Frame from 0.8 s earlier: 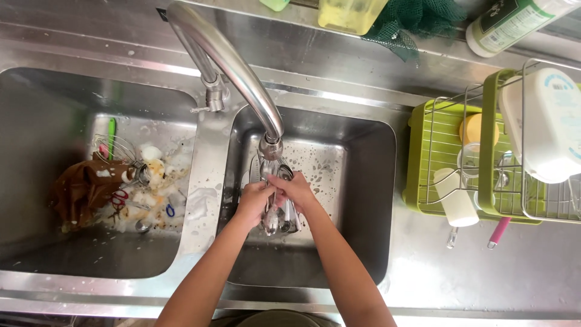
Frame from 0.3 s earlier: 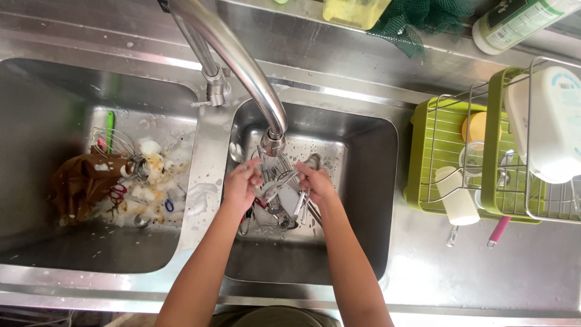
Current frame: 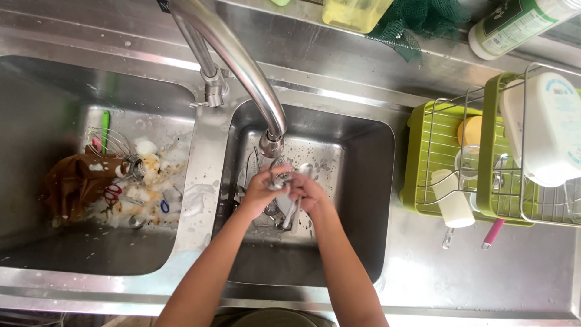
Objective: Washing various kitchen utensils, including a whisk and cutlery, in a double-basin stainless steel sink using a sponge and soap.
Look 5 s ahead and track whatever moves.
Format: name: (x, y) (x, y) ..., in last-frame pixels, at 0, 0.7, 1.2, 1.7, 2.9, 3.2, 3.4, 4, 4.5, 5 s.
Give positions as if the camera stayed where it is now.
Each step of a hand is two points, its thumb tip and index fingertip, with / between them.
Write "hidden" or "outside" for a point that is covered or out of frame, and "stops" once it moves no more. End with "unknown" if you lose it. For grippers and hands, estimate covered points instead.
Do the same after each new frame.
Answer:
bunch of metal spoons: (289, 189) (270, 182) (264, 185) (270, 190) (261, 175) (265, 180) (266, 183) (269, 170) (265, 165) (260, 157)
left hand: (287, 185)/(288, 175) (275, 178)/(270, 181) (277, 177)/(276, 185) (281, 177)/(281, 184) (272, 167)/(274, 170) (273, 171)/(273, 178) (273, 171)/(274, 184) (271, 135)/(280, 133) (271, 150)/(270, 149) (251, 138)/(244, 129)
right hand: (291, 172)/(286, 172) (273, 163)/(266, 158) (270, 159)/(260, 161) (272, 163)/(271, 154) (273, 156)/(270, 156) (275, 156)/(273, 153) (268, 161)/(271, 146) (267, 148)/(287, 125) (262, 146)/(263, 146) (271, 159)/(266, 158)

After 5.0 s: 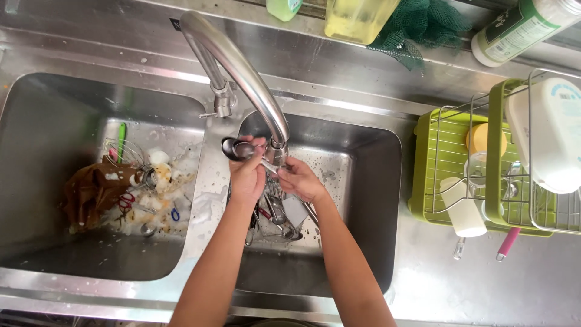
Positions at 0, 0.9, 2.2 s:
bunch of metal spoons: (268, 168) (266, 170) (278, 189)
left hand: (259, 149)/(253, 140) (262, 150)/(259, 140) (289, 170)/(288, 173)
right hand: (278, 170)/(273, 169) (287, 165)/(280, 168) (282, 164)/(281, 152)

